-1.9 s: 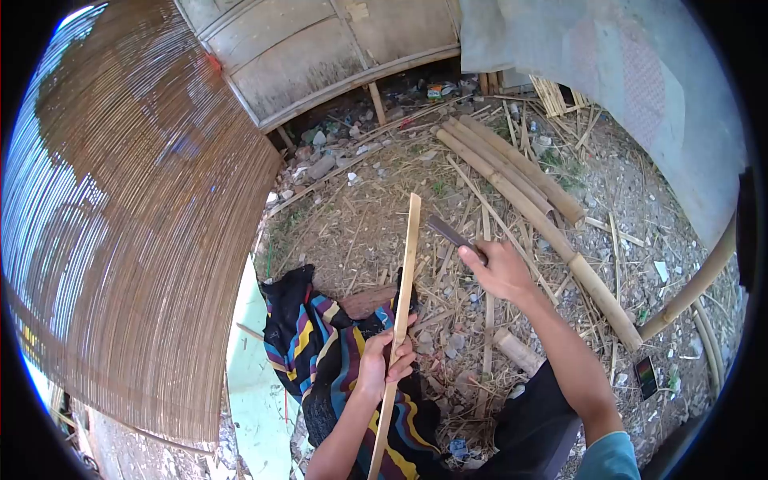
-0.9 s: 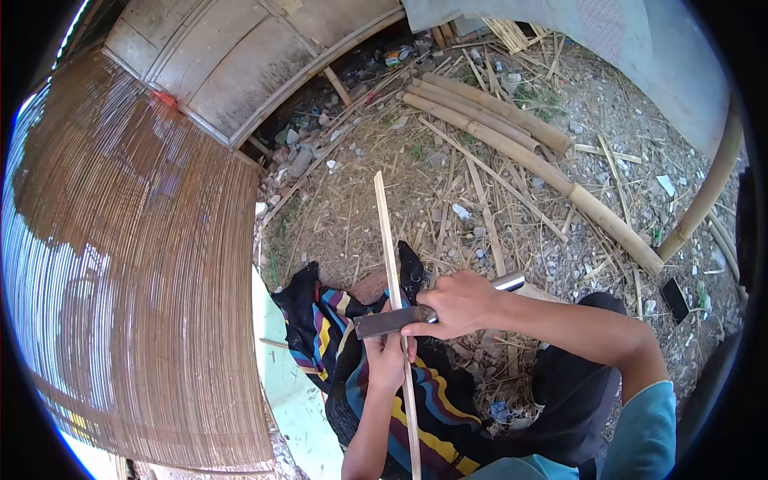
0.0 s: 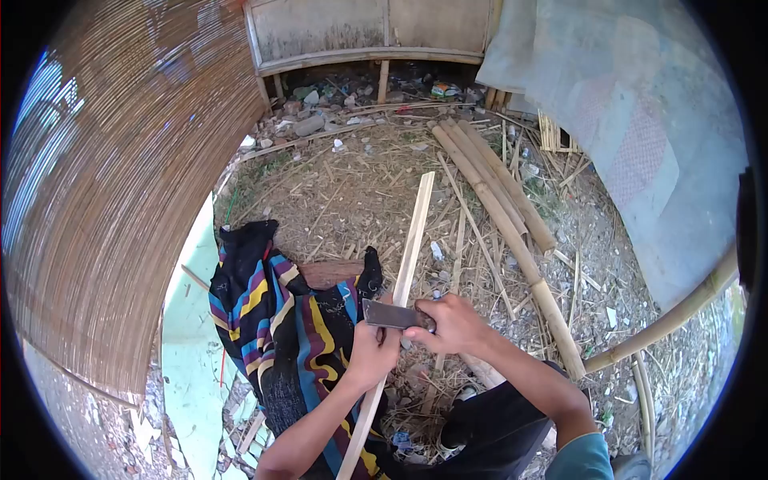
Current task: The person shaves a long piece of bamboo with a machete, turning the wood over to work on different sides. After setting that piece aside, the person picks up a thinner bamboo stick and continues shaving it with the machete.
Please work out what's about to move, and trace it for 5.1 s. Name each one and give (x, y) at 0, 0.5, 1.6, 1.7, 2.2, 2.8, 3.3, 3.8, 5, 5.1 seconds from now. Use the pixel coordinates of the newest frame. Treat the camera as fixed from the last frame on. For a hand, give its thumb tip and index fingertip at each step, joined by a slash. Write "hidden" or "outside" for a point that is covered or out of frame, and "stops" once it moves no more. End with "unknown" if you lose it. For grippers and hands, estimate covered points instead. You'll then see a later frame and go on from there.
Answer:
long split bamboo strip: (396, 306) (405, 309) (396, 323) (410, 332) (469, 329) (485, 316) (427, 291) (409, 298) (426, 296) (425, 300)
machete with metal handle: (422, 320) (504, 157) (468, 305) (469, 305) (518, 264) (545, 265) (456, 325) (427, 357) (435, 355) (435, 355)
left hand: (396, 319)/(395, 294) (403, 324)/(401, 298) (407, 334)/(400, 303) (418, 345)/(409, 312) (439, 389)/(440, 386) (435, 376)/(448, 374) (411, 339)/(417, 346) (395, 345)/(400, 337) (407, 332)/(418, 323) (405, 331)/(418, 326)
right hand: (405, 333)/(424, 317) (493, 143)/(506, 163) (471, 276)/(451, 305) (481, 275)/(454, 303) (502, 247)/(502, 259) (544, 234)/(530, 251) (438, 324)/(447, 322) (408, 366)/(426, 348) (416, 367)/(431, 349) (415, 370)/(434, 352)

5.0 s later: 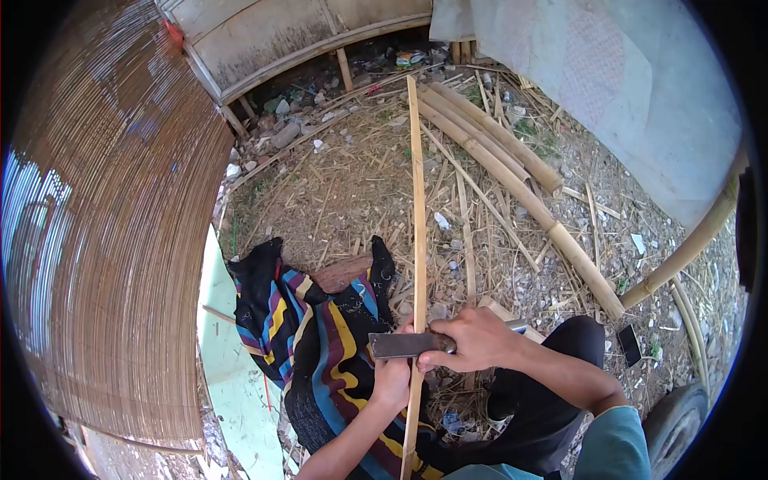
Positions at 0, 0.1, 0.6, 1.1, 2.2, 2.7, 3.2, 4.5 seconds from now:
long split bamboo strip: (420, 282) (421, 286) (426, 279) (429, 271) (450, 267) (440, 260) (425, 274) (418, 281)
machete with metal handle: (444, 342) (443, 342) (453, 315) (454, 320) (495, 218) (464, 303) (455, 316) (444, 324)
left hand: (407, 325)/(420, 311) (406, 325)/(422, 313) (415, 330)/(433, 325) (413, 331)/(431, 335) (422, 326)/(437, 311) (417, 320)/(434, 314) (425, 328)/(435, 331) (412, 325)/(421, 343)
right hand: (423, 360)/(440, 335) (422, 364)/(445, 337) (433, 328)/(455, 311) (433, 338)/(456, 317) (481, 209)/(501, 224) (445, 314)/(462, 299) (436, 330)/(455, 311) (422, 343)/(448, 320)

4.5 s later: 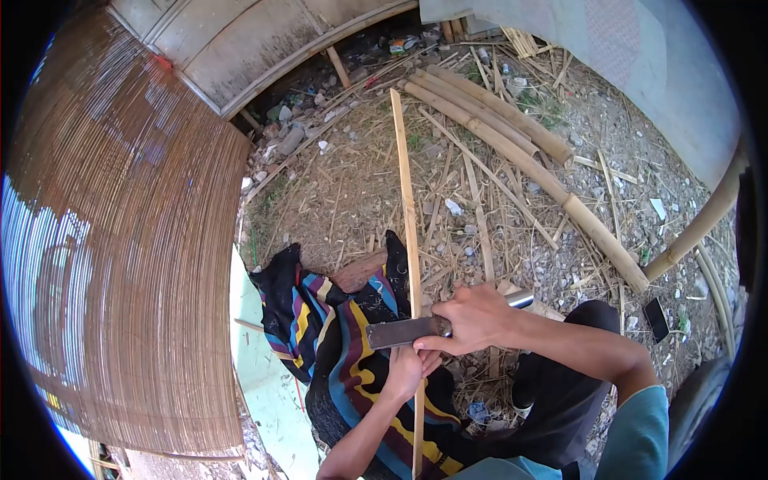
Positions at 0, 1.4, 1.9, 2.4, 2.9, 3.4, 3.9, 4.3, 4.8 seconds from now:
long split bamboo strip: (415, 282) (512, 270) (493, 262) (410, 267) (398, 281) (404, 275) (416, 271) (416, 272) (426, 266)
machete with metal handle: (444, 324) (534, 188) (534, 193) (439, 315) (438, 325) (443, 338) (444, 342) (444, 335) (448, 334)
left hand: (413, 326)/(422, 344) (482, 352)/(496, 375) (456, 335)/(476, 363) (402, 312)/(418, 336) (396, 315)/(422, 329) (403, 319)/(420, 344) (415, 322)/(430, 338) (416, 323)/(433, 340) (425, 327)/(434, 349)
right hand: (420, 346)/(451, 318) (507, 160)/(520, 180) (512, 166)/(517, 177) (420, 337)/(436, 305) (418, 348)/(430, 320) (426, 358)/(435, 330) (424, 365)/(445, 332) (424, 357)/(446, 325) (426, 350)/(450, 323)

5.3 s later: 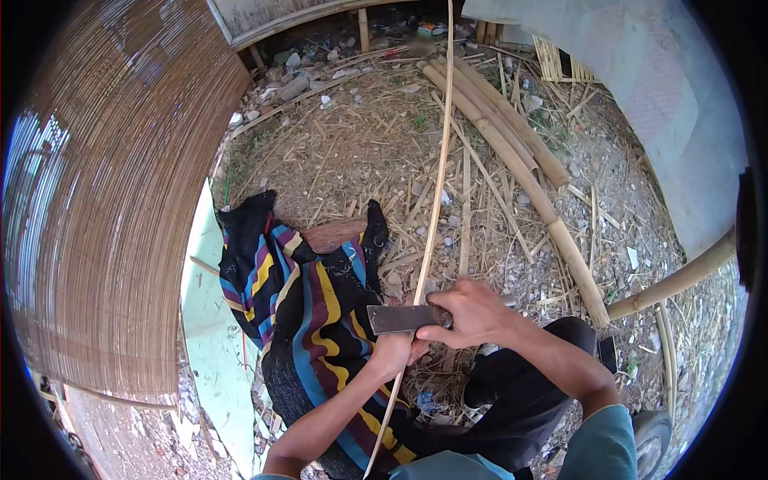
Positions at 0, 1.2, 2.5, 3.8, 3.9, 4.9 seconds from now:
long split bamboo strip: (431, 240) (472, 239) (416, 264) (415, 254) (419, 259) (429, 259)
machete with metal handle: (439, 316) (503, 220) (433, 283) (435, 286) (455, 215) (449, 279)
left hand: (410, 299)/(419, 329) (428, 306)/(440, 339) (416, 305)/(418, 304) (414, 312)/(414, 316) (420, 321)/(416, 328) (426, 321)/(426, 328)
right hand: (418, 331)/(443, 308) (476, 207)/(480, 218) (412, 294)/(432, 282) (414, 296)/(441, 286) (432, 224)/(455, 244) (430, 304)/(455, 283)

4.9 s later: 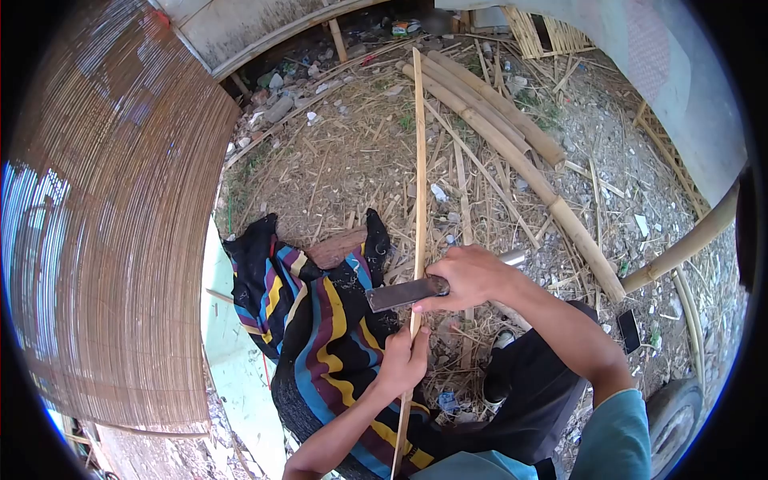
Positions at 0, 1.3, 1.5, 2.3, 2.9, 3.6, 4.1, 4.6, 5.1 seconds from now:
long split bamboo strip: (419, 264) (394, 262) (404, 259) (403, 263) (413, 250) (426, 246) (372, 263) (358, 252) (405, 250)
machete with metal handle: (438, 283) (459, 221) (465, 212) (466, 210) (456, 212) (455, 214) (423, 243) (456, 217) (434, 267)
left hand: (423, 326)/(425, 333) (393, 302)/(414, 321) (401, 305)/(422, 324) (427, 320)/(414, 326) (433, 329)/(414, 339) (428, 327)/(428, 319) (364, 268)/(395, 265) (353, 249)/(380, 245) (398, 289)/(409, 281)
right hand: (420, 311)/(447, 285) (436, 223)/(453, 213) (448, 189)/(446, 210) (459, 181)/(455, 201) (459, 181)/(436, 213) (467, 174)/(438, 215) (426, 204)/(400, 236) (465, 180)/(443, 207) (400, 272)/(423, 258)

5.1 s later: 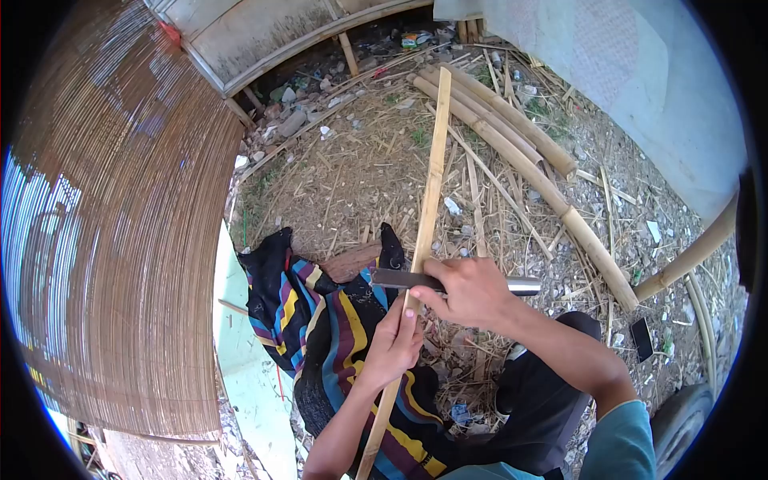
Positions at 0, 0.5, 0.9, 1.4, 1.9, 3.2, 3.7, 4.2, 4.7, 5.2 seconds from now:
long split bamboo strip: (419, 266) (409, 266) (442, 283) (403, 278) (401, 266) (402, 265) (403, 275) (416, 270) (396, 279) (374, 289)
machete with metal handle: (446, 283) (444, 273) (530, 180) (525, 215) (439, 283) (460, 281) (449, 224) (534, 210) (513, 229) (548, 265)
left hand: (411, 305)/(423, 297) (409, 313)/(414, 303) (432, 343)/(435, 323) (392, 316)/(414, 316) (388, 303)/(408, 319) (404, 314)/(412, 332) (412, 318)/(413, 336) (418, 329)/(418, 345) (370, 298)/(409, 287) (351, 302)/(387, 320)
right hand: (413, 288)/(437, 274) (405, 294)/(443, 270) (514, 149)/(527, 172) (511, 174)/(516, 207) (410, 292)/(430, 278) (433, 295)/(449, 273) (427, 222)/(446, 220) (515, 164)/(517, 184) (485, 202)/(496, 207) (524, 276)/(538, 272)

